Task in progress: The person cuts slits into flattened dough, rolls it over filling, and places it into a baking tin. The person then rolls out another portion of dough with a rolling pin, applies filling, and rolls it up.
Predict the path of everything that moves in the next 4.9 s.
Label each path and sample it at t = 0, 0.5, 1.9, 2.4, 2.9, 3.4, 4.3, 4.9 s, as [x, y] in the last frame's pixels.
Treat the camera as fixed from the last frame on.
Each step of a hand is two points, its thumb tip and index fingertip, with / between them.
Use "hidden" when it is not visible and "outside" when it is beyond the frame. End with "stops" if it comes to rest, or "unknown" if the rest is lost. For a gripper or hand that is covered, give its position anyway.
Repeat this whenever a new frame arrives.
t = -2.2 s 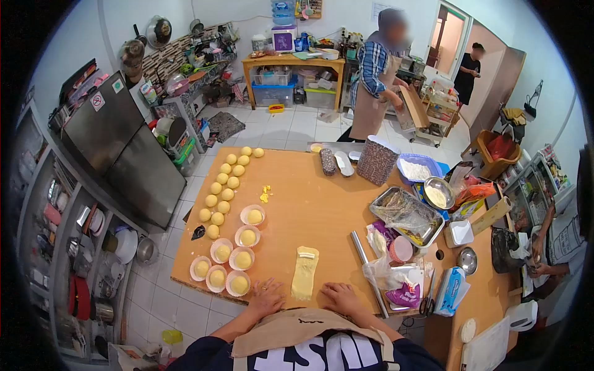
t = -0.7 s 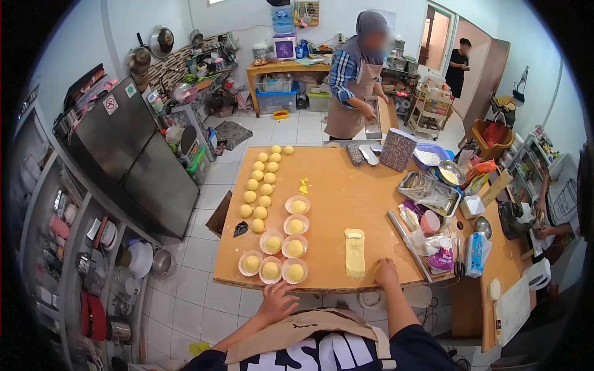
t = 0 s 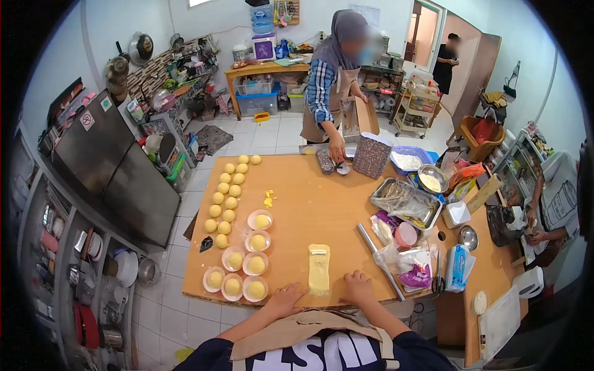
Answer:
metal scoop with chocolate sticks: [342, 167] [342, 167] [342, 167] [342, 167] [342, 167] [342, 167] [352, 201] [346, 207]
right hand: [340, 301]/[347, 279] [340, 302]/[346, 273] [352, 287]/[347, 269] [352, 288]/[346, 269] [353, 288]/[347, 269] [351, 287]/[346, 268] [358, 217]/[355, 216] [354, 212]/[349, 201]

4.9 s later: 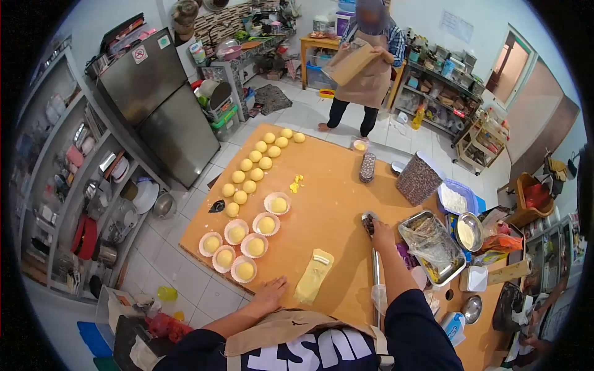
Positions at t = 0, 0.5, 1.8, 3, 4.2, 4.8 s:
left hand: [282, 307]/[287, 284] [282, 308]/[287, 284] [315, 258]/[314, 254] [317, 255]/[315, 254] [311, 260]/[313, 250] [294, 281]/[294, 269]
right hand: [376, 233]/[375, 219] [379, 231]/[382, 228] [331, 268]/[333, 262] [328, 264]/[330, 262] [352, 254]/[356, 250] [431, 311]/[432, 309]

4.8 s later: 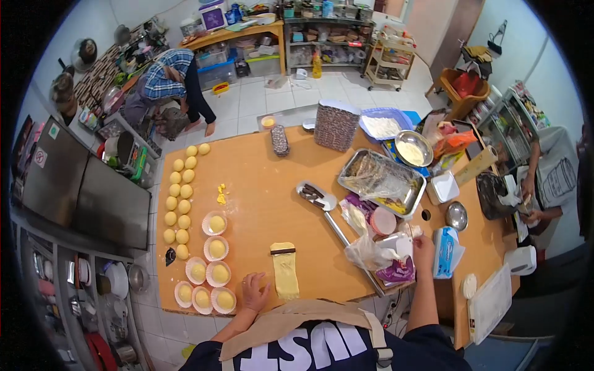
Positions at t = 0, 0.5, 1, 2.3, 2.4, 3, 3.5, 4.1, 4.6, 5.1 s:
black-handled scissors: [422, 263] [423, 259] [429, 208] [366, 162] [367, 164] [376, 174] [312, 215] [269, 237] [270, 234] [275, 231]
brown banana slice: hidden hidden hidden hidden hidden hidden [295, 236] [282, 254] stops
left hand: [270, 285]/[263, 275] [265, 292]/[257, 280] [267, 294]/[259, 285] [273, 297]/[259, 285] [273, 297]/[260, 286] [273, 298]/[260, 285] [272, 298]/[259, 284] [276, 288]/[264, 275] [292, 272]/[283, 254] [291, 270]/[282, 253]
right hand: [415, 242]/[415, 239] [420, 271]/[428, 262] [430, 220]/[435, 210] [374, 165]/[375, 159] [373, 168]/[375, 161] [381, 183]/[381, 169] [335, 204]/[321, 200] [281, 222]/[275, 225] [280, 226]/[277, 226] [287, 220]/[280, 221]

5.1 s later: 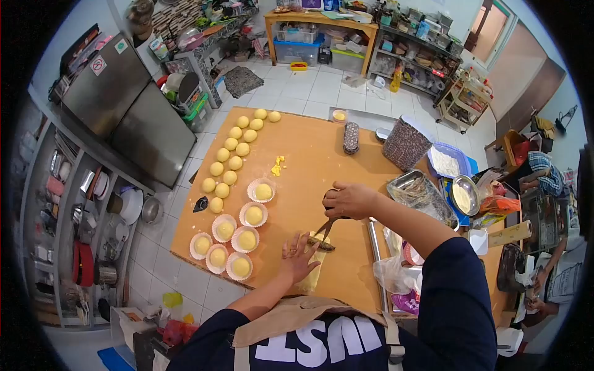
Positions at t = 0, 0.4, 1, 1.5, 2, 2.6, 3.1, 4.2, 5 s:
black-handled scissors: [329, 221] [378, 208] [440, 312] [453, 334] [455, 330] [347, 300] [359, 303] [425, 316] [425, 316]
white tissue: hidden hidden [460, 298] [465, 311] [474, 292] [335, 266] [347, 267] [445, 277] [440, 285]
left hand: [319, 263]/[317, 244] [310, 268]/[308, 247] [297, 279]/[298, 260] [287, 284]/[288, 265] [295, 283]/[295, 264] [321, 226]/[327, 250] [340, 227]/[342, 246] [297, 240]/[299, 227] [312, 234]/[311, 233]
right hand: [341, 214]/[333, 213] [394, 221]/[390, 202] [432, 320]/[443, 314] [442, 345]/[458, 340] [453, 335]/[454, 327] [352, 306]/[342, 292] [376, 303]/[356, 307] [439, 291]/[445, 286] [327, 236]/[327, 237]

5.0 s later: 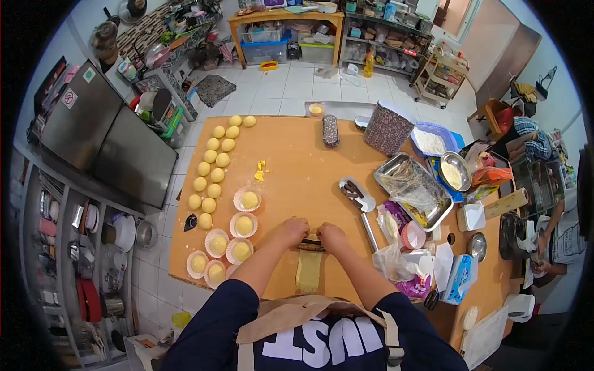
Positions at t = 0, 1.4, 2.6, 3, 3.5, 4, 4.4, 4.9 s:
flattened yellow dough strip: [310, 265] [306, 263] [299, 282] [299, 289] [300, 288] [297, 289] [297, 296] [298, 304]
left hand: [305, 235]/[304, 234] [305, 250]/[307, 234] [302, 282]/[303, 259] [299, 285]/[298, 263] [307, 288]/[309, 265] [307, 287]/[306, 263] [307, 286]/[306, 266] [300, 281]/[298, 264]
right hand: [321, 235]/[321, 236] [317, 250]/[317, 235] [321, 273]/[315, 259] [321, 286]/[319, 265] [314, 279]/[313, 262] [311, 281]/[312, 262] [314, 278]/[310, 263] [314, 279]/[310, 267]

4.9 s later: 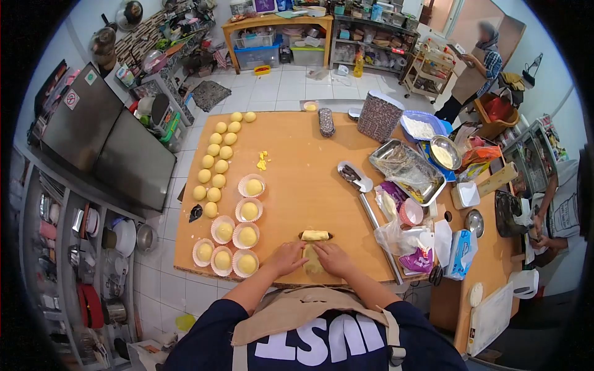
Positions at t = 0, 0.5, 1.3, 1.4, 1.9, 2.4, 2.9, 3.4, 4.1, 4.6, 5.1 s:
left hand: [306, 260]/[304, 244] [304, 260]/[301, 245] [305, 256]/[303, 245] [305, 252]/[303, 242] [300, 248]/[299, 244] [304, 259]/[304, 243] [305, 260]/[304, 243] [308, 260]/[304, 243] [306, 255]/[305, 233] [300, 266]/[296, 245] [302, 268]/[294, 246]
right hand: [320, 258]/[315, 246] [319, 260]/[314, 248] [329, 256]/[326, 244] [326, 256]/[323, 246] [316, 258]/[312, 245] [313, 259]/[309, 243] [320, 262]/[315, 250] [323, 259]/[320, 246] [331, 256]/[328, 238] [368, 234]/[372, 223] [390, 243]/[393, 239]

